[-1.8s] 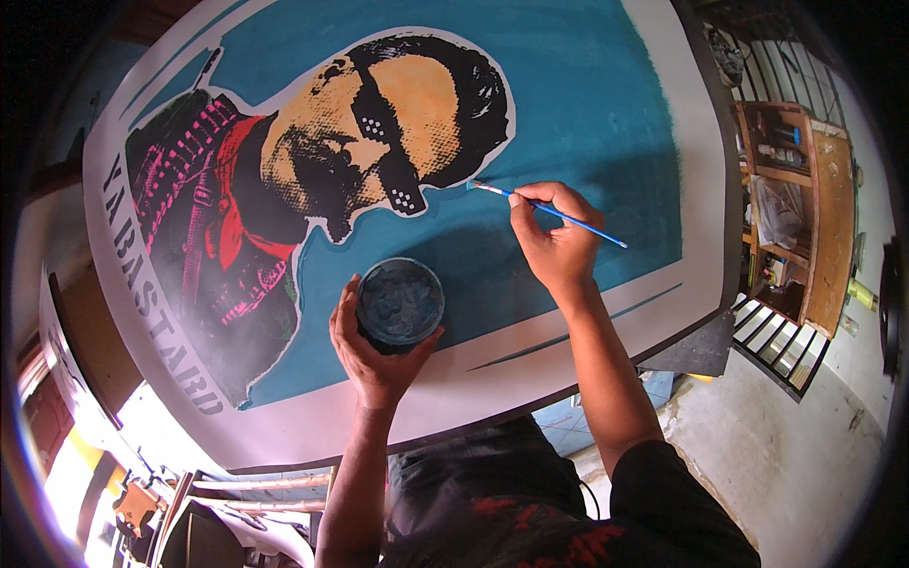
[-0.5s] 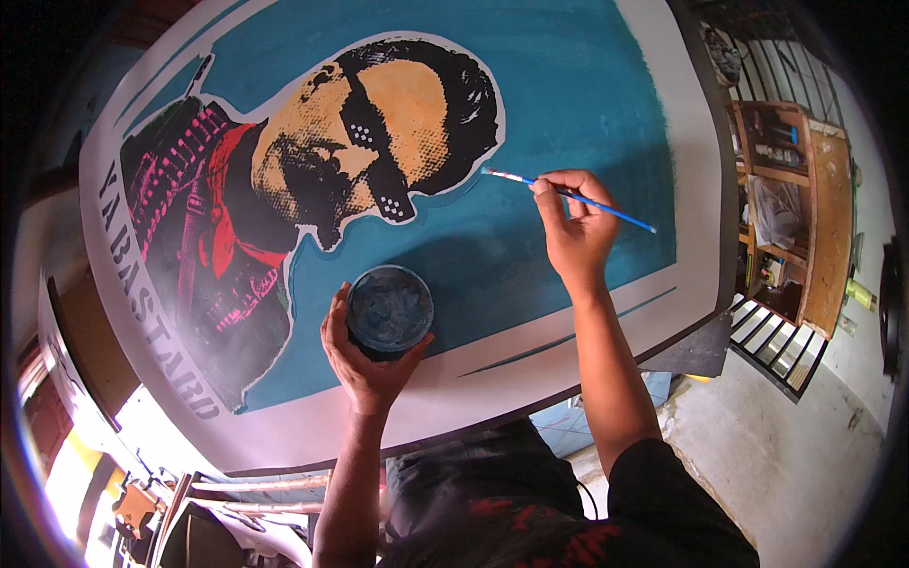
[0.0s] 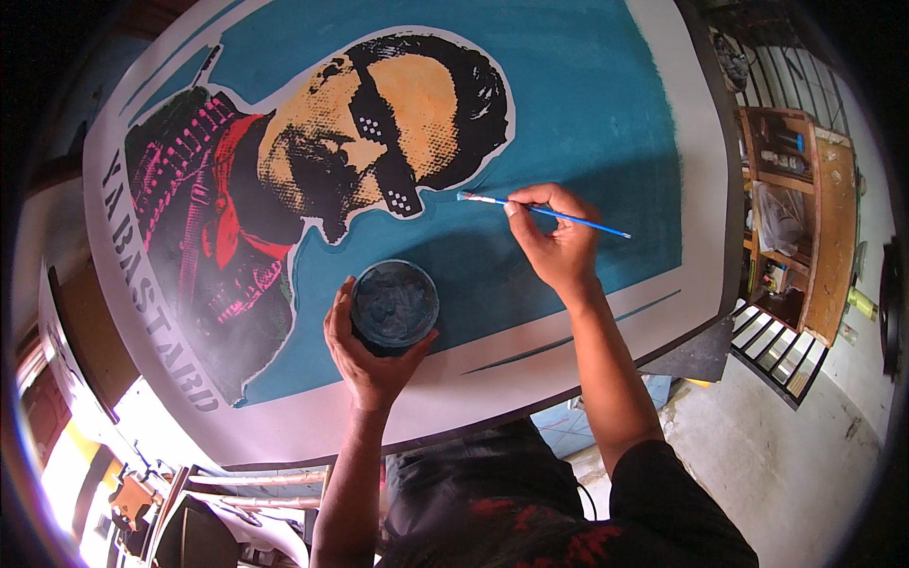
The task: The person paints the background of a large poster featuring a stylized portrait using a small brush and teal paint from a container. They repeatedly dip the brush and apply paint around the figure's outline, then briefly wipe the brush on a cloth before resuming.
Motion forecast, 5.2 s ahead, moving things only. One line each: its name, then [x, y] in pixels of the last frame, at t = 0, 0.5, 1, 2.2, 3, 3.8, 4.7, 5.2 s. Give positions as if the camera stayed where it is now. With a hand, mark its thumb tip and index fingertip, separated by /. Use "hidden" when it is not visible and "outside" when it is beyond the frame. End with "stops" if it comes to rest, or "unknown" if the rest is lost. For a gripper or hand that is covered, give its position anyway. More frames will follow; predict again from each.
small blue-handled paintbrush: [547, 212] [566, 196] [567, 190] [534, 217] [542, 210] [560, 202] [574, 186] [582, 179]
right hand: [513, 203]/[514, 199] [534, 187]/[537, 185] [532, 181]/[536, 179] [496, 209]/[502, 205] [506, 201]/[512, 200] [524, 191]/[530, 189] [541, 173]/[545, 171] [549, 168]/[555, 165]

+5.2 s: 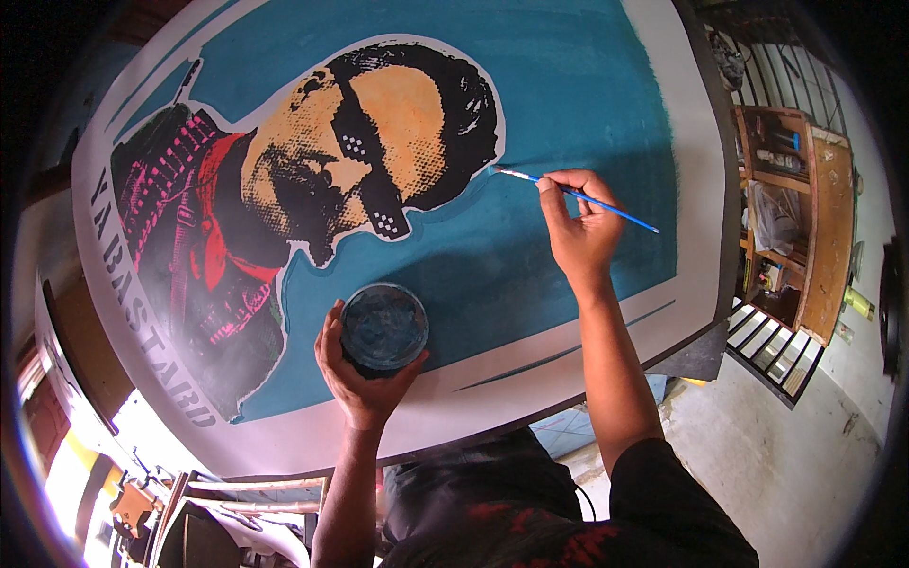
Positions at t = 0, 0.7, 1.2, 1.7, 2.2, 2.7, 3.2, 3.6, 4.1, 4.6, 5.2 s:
round plastic tub of teal paint: [384, 328] [383, 329] [383, 330] [383, 331] [382, 331] [391, 309] [402, 308] [400, 308] [387, 305] stops
small blue-handled paintbrush: [575, 193] [586, 183] [588, 170] [589, 154] [608, 137] [607, 299] [493, 344] [465, 332] [576, 256] [586, 187] [555, 189]
right hand: [541, 182]/[546, 179] [552, 171]/[556, 167] [553, 159]/[557, 154] [552, 141]/[556, 137] [581, 125]/[584, 119] [587, 286]/[589, 282] [455, 336]/[462, 333] [423, 335]/[429, 330] [554, 252]/[547, 247] [552, 185]/[553, 180] [517, 191]/[521, 185]

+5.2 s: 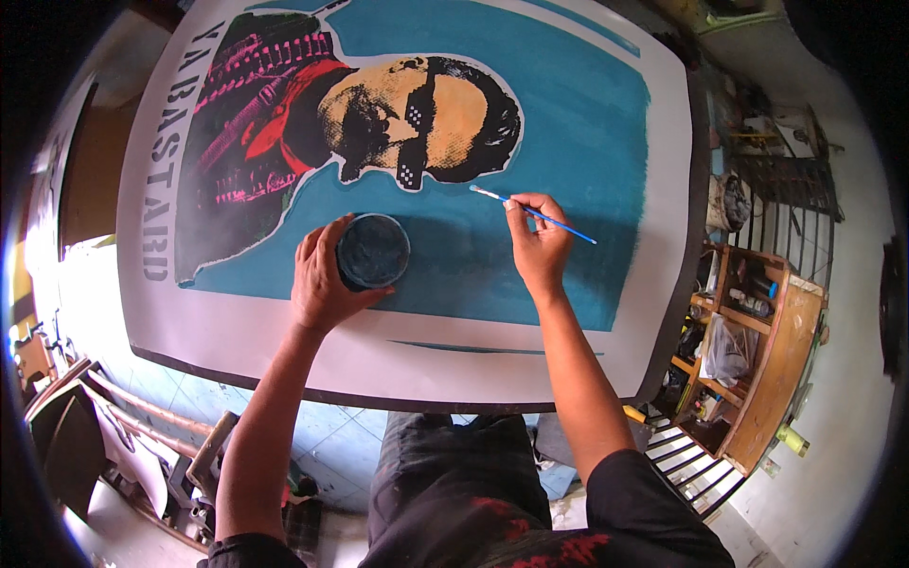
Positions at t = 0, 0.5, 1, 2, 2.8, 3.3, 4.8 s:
small blue-handled paintbrush: [535, 213] [564, 207] [536, 208] [561, 197] [571, 180] [577, 169] [700, 408]
right hand: [508, 202]/[512, 201] [542, 194]/[545, 192] [510, 200]/[515, 198] [536, 189]/[539, 187] [548, 170]/[550, 170] [553, 156]/[556, 157] [700, 402]/[697, 399]

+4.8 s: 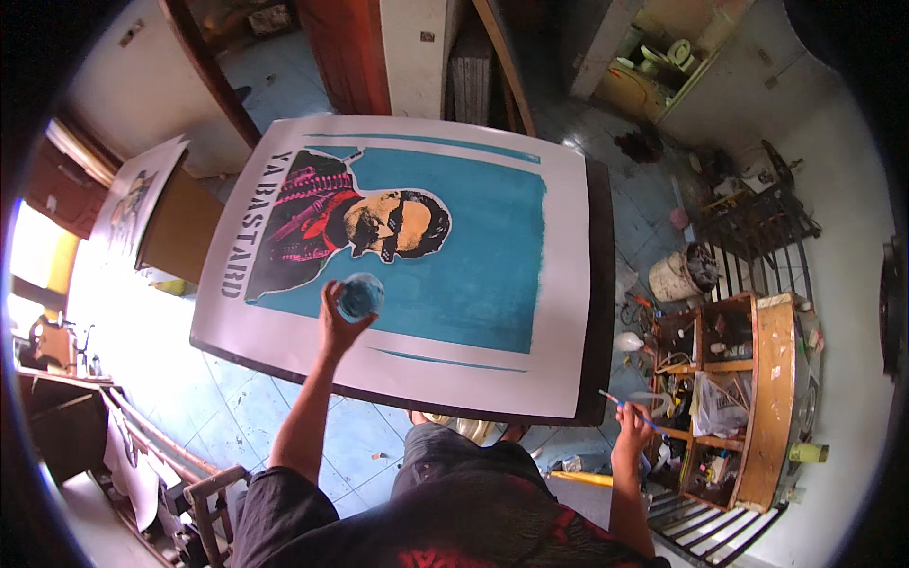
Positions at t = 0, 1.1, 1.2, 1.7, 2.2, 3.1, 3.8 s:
round plastic tub of teal paint: [359, 297] [510, 445] [514, 443] [489, 483] [369, 565] [255, 450] [235, 411]
small blue-handled paintbrush: [631, 412] [673, 387] [676, 376] [630, 320] [467, 387] [370, 279] [370, 279]
left hand: [374, 316]/[334, 279] [527, 460]/[486, 439] [533, 457]/[489, 439] [517, 483]/[461, 492] [394, 564]/[345, 567] [275, 465]/[236, 441] [243, 430]/[218, 396]
right hand: [628, 405]/[626, 405] [669, 382]/[666, 381] [666, 369]/[663, 368] [628, 318]/[625, 317] [448, 389]/[451, 389] [357, 270]/[360, 274] [360, 270]/[363, 275]

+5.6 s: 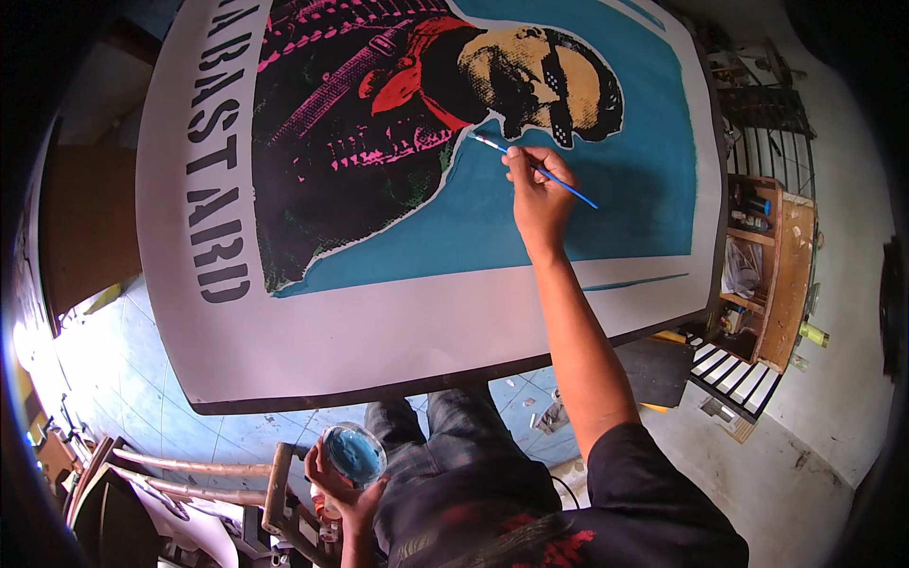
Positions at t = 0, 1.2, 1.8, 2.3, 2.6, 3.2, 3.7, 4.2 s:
round plastic tub of teal paint: [351, 456] [343, 383] [421, 283] [416, 281] stops
small blue-handled paintbrush: [535, 168] [572, 219] [522, 195] [520, 201] [521, 200] [518, 206] [513, 214] [518, 207]
left hand: [387, 477]/[313, 442] [387, 411]/[292, 373] [426, 318]/[388, 243] [426, 319]/[382, 245] stops
right hand: [509, 150]/[510, 157] [562, 197]/[559, 197] [494, 174]/[500, 175] [494, 183]/[497, 184] [492, 183]/[497, 184] [486, 189]/[494, 191] [481, 197]/[490, 198] [490, 188]/[494, 189]

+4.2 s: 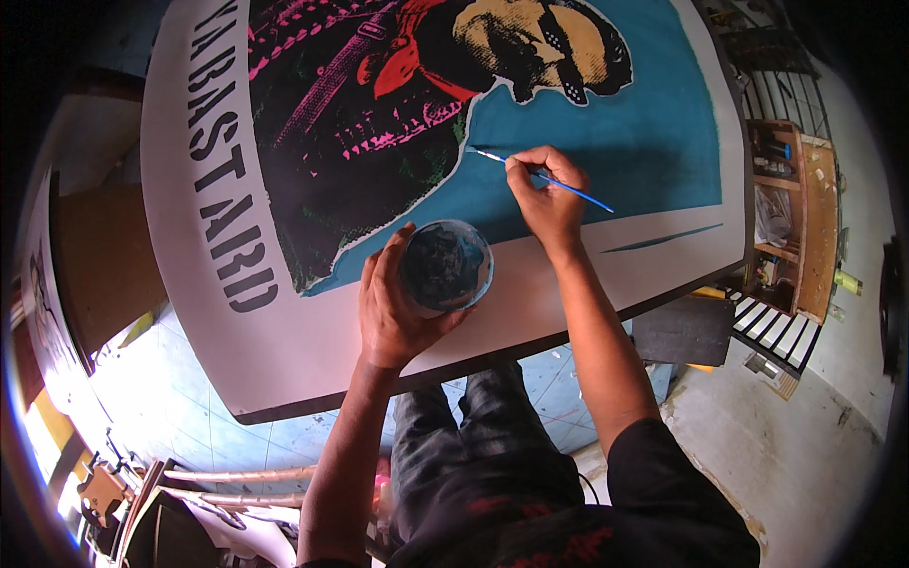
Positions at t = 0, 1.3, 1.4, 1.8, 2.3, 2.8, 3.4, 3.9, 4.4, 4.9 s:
small blue-handled paintbrush: [543, 176] [547, 138] [548, 137] [554, 137] [550, 257] [514, 288] [577, 147] [551, 137] stops
right hand: [510, 160]/[516, 161] [515, 123]/[523, 120] [516, 121]/[523, 119] [522, 117]/[530, 116] [513, 238]/[520, 236] [469, 276]/[473, 273] [543, 133]/[545, 132] [515, 124]/[519, 121] stops

